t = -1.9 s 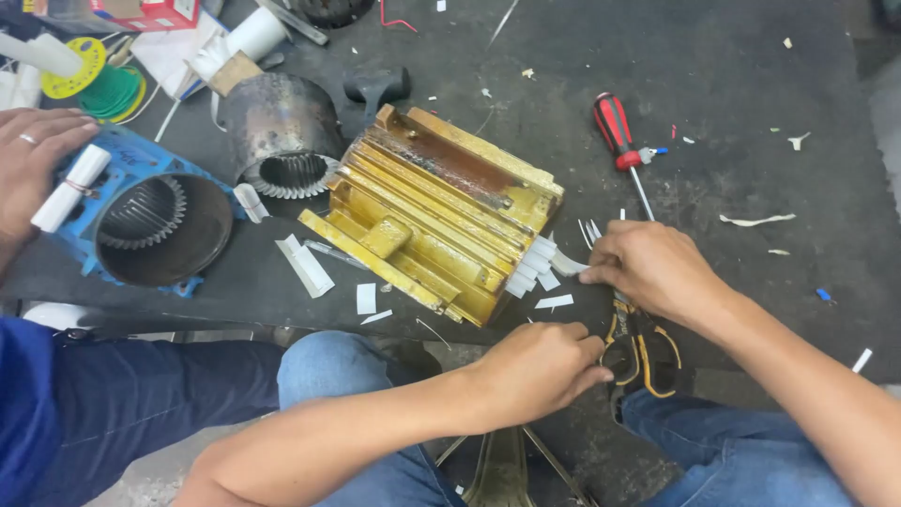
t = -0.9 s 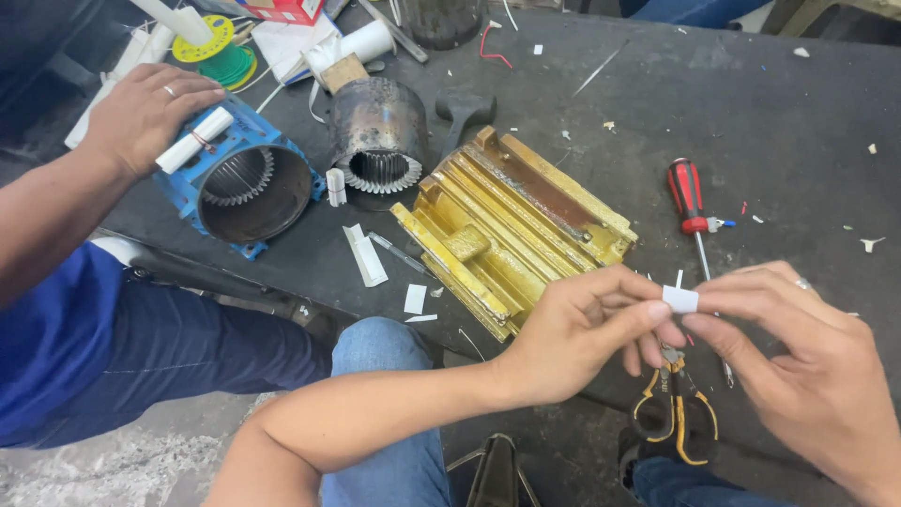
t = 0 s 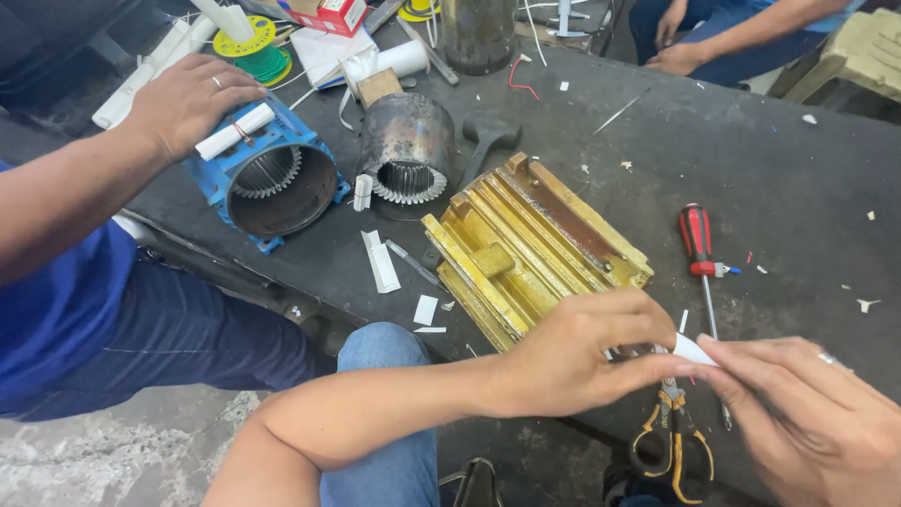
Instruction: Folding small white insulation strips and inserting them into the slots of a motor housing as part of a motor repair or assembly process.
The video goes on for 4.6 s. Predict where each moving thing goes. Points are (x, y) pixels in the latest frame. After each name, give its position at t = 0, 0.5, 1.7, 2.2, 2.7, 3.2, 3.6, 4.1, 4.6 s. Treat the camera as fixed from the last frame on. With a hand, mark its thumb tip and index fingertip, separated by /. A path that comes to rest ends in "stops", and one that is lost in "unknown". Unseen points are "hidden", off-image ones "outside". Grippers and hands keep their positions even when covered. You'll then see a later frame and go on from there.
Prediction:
white insulation strip: (691, 351) (690, 362) (661, 358) (667, 357) (663, 363) (674, 367) (674, 361) (676, 367) (674, 350)
left hand: (685, 374)/(688, 350) (660, 354)/(660, 344) (659, 365)/(662, 357) (656, 355)/(647, 354) (660, 365)/(658, 367) (670, 379)/(676, 368) (662, 369)/(666, 360) (669, 369)/(671, 367) (676, 371)/(687, 346)
right hand: (700, 364)/(703, 339) (674, 386)/(673, 348) (665, 370)/(661, 365) (679, 375)/(663, 364) (668, 372)/(667, 372) (684, 376)/(674, 366) (692, 370)/(685, 368) (685, 368)/(686, 370) (716, 357)/(711, 358)

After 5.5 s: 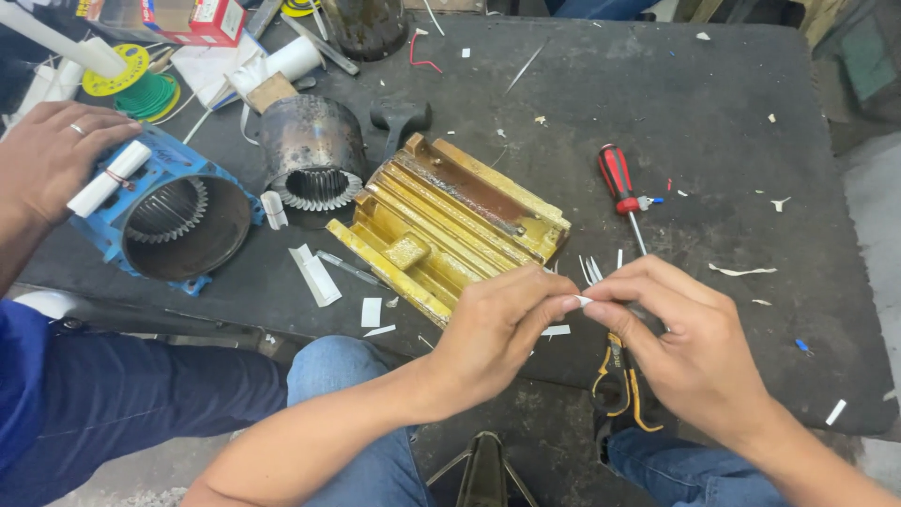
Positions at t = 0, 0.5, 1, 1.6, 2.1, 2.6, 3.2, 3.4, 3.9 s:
white insulation strip: (583, 300) (593, 310) (591, 306) (545, 283) (540, 286) (617, 280) (585, 300) (582, 294) (569, 286)
left hand: (576, 305)/(581, 300) (585, 312)/(582, 314) (590, 333)/(586, 296) (550, 291)/(554, 286) (553, 291)/(554, 285) (584, 310)/(597, 289) (561, 299)/(572, 280) (562, 303)/(574, 273) (560, 298)/(570, 272)
right hand: (592, 306)/(588, 303) (602, 312)/(606, 309) (612, 307)/(605, 299) (589, 286)/(583, 288) (581, 277)/(586, 282) (618, 288)/(610, 275) (569, 316)/(562, 282) (577, 303)/(574, 277) (582, 293)/(574, 277)

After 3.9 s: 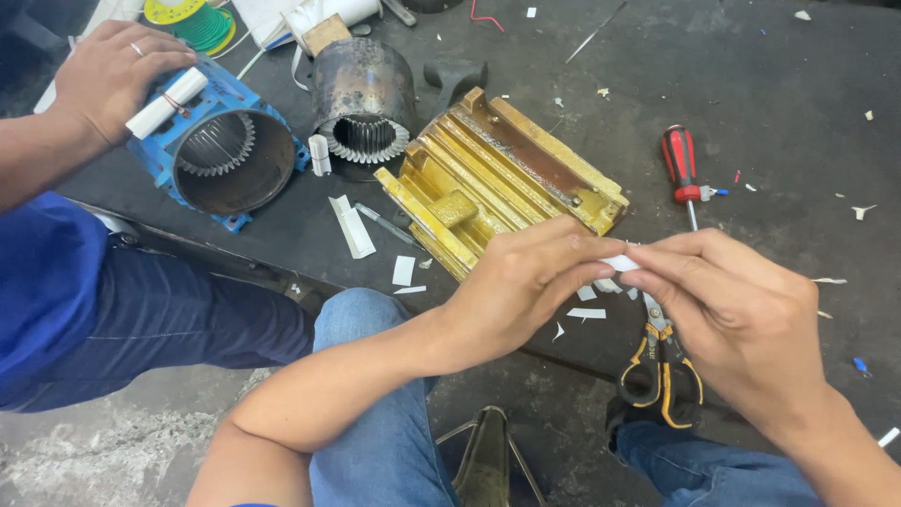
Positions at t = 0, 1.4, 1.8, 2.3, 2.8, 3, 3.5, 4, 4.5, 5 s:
white insulation strip: (621, 262) (636, 286) (641, 269) (639, 282) (652, 276) (644, 277) (642, 284) (652, 267) (647, 289) (641, 280)
left hand: (611, 272)/(626, 247) (617, 286)/(621, 279) (616, 276)/(625, 253) (631, 293)/(636, 267) (623, 289)/(635, 259) (627, 290)/(640, 258) (636, 287)/(627, 273) (627, 285)/(634, 248) (634, 299)/(639, 275) (625, 291)/(645, 267)
right hand: (634, 271)/(628, 253) (649, 277)/(644, 277) (670, 274)/(666, 255) (658, 297)/(647, 262) (668, 283)/(668, 259) (647, 284)/(652, 266) (662, 279)/(658, 274) (688, 278)/(686, 251) (660, 291)/(655, 275) (648, 278)/(653, 271)

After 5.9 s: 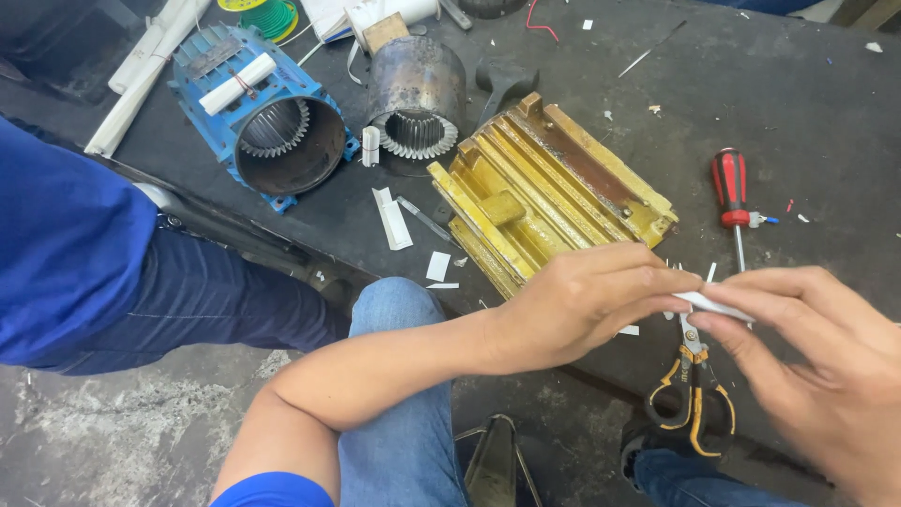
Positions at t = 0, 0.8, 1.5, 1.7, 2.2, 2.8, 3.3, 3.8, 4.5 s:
white insulation strip: (711, 304) (697, 303) (661, 279) (652, 267) hidden hidden hidden hidden hidden
white insulation strip: hidden hidden hidden hidden hidden (705, 272) (652, 248) (666, 264) (656, 277)
left hand: (679, 312)/(699, 282) (678, 315)/(691, 290) (638, 234)/(643, 184) (644, 242)/(653, 212) (644, 242)/(649, 219) (646, 251)/(655, 221) (667, 270)/(649, 264) (661, 265)/(678, 289) (651, 294)/(665, 263)
right hand: (702, 309)/(712, 287) (705, 316)/(712, 291) (687, 301)/(691, 289) (660, 279)/(668, 277) (678, 313)/(674, 299) (746, 295)/(737, 296) (680, 287)/(683, 262) (667, 273)/(684, 253) (666, 283)/(676, 272)

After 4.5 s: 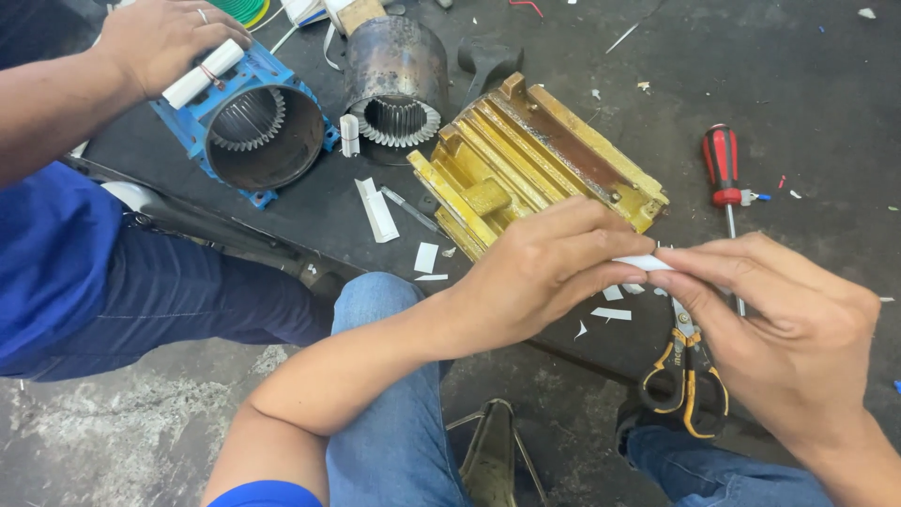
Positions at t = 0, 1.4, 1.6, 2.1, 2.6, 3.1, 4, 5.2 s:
white insulation strip: (643, 262) (653, 251) (643, 260) (649, 270) (664, 286) (670, 279) (634, 270) (649, 268)
left hand: (639, 280)/(652, 248) (649, 274)/(665, 238) (648, 271)/(653, 259) (649, 269)/(641, 276) (656, 293)/(665, 286) (654, 284)/(655, 269) (658, 287)/(674, 264) (647, 275)/(655, 274)
right hand: (655, 267)/(664, 256) (663, 266)/(663, 259) (651, 273)/(647, 269) (648, 275)/(656, 284) (666, 301)/(669, 291) (683, 287)/(679, 278) (668, 283)/(669, 278) (661, 280)/(656, 276)

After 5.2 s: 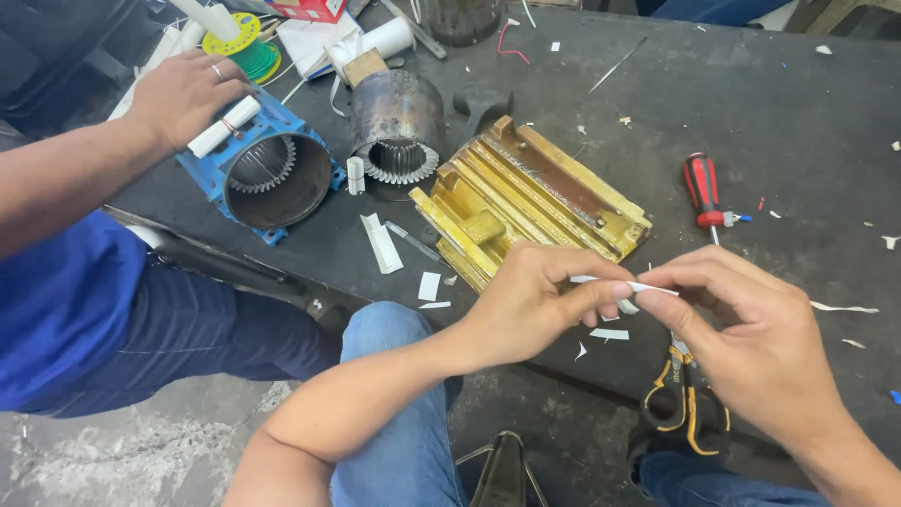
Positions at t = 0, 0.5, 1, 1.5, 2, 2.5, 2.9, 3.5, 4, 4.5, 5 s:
white insulation strip: (633, 286) (658, 291) (647, 297) (690, 293) (711, 291) (660, 301) (650, 293) (648, 301) (662, 296) (652, 294) (652, 307)
left hand: (630, 292)/(639, 291) (625, 291)/(636, 282) (641, 310)/(656, 287) (640, 298)/(664, 287) (644, 297)/(658, 258) (644, 307)/(660, 279) (636, 306)/(656, 271) (638, 307)/(646, 289) (638, 302)/(659, 277) (641, 300)/(652, 276) (631, 307)/(643, 302)
right hand: (645, 297)/(641, 293) (660, 297)/(662, 297) (664, 302)/(666, 301) (683, 323)/(684, 265) (705, 297)/(684, 280) (659, 318)/(651, 280) (668, 309)/(659, 279) (663, 305)/(656, 293) (665, 299)/(667, 282) (665, 302)/(666, 281) (675, 307)/(662, 299)

